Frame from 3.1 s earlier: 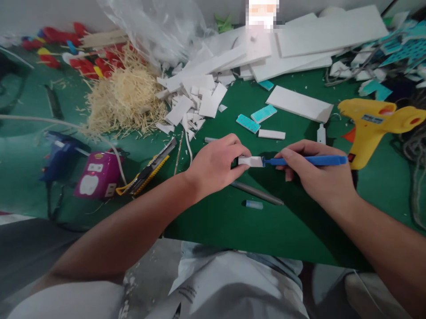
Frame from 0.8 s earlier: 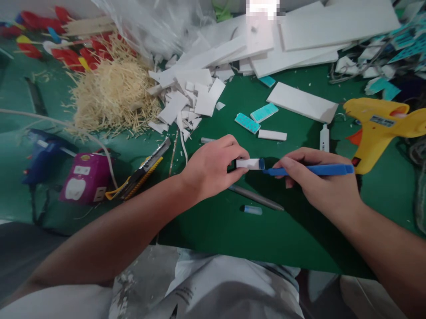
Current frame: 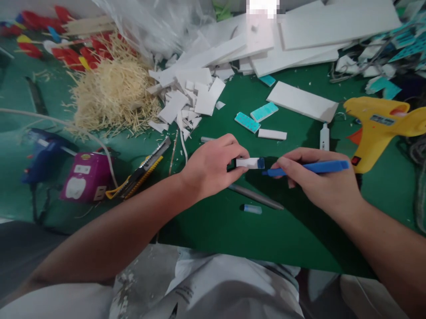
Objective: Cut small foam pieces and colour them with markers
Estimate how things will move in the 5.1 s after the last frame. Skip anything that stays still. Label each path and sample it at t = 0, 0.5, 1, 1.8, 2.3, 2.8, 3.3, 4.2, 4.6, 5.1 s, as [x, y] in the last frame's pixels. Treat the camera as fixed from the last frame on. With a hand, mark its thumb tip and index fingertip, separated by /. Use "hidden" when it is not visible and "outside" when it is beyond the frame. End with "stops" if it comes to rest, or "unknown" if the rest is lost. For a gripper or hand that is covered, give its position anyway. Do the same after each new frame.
right hand: [270, 157]/[274, 169] [274, 157]/[274, 163] [275, 156]/[275, 165] [271, 156]/[271, 162] [271, 156]/[272, 161] [272, 156]/[271, 160] [271, 158]/[270, 160] [272, 158]/[270, 162] [272, 157]/[273, 167] [272, 155]/[273, 162]

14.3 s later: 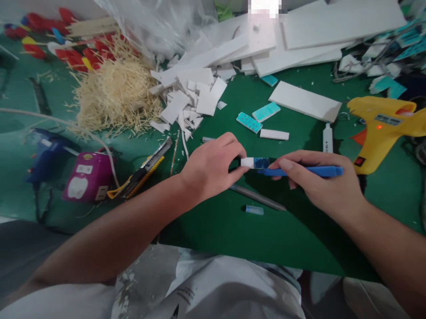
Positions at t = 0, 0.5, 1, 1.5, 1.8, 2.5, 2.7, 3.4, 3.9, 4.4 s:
right hand: [272, 161]/[270, 169] [273, 161]/[270, 166] [275, 156]/[273, 163] [271, 161]/[270, 168] [273, 159]/[271, 166] [274, 158]/[270, 162] [274, 158]/[269, 165] [273, 157]/[270, 163] stops

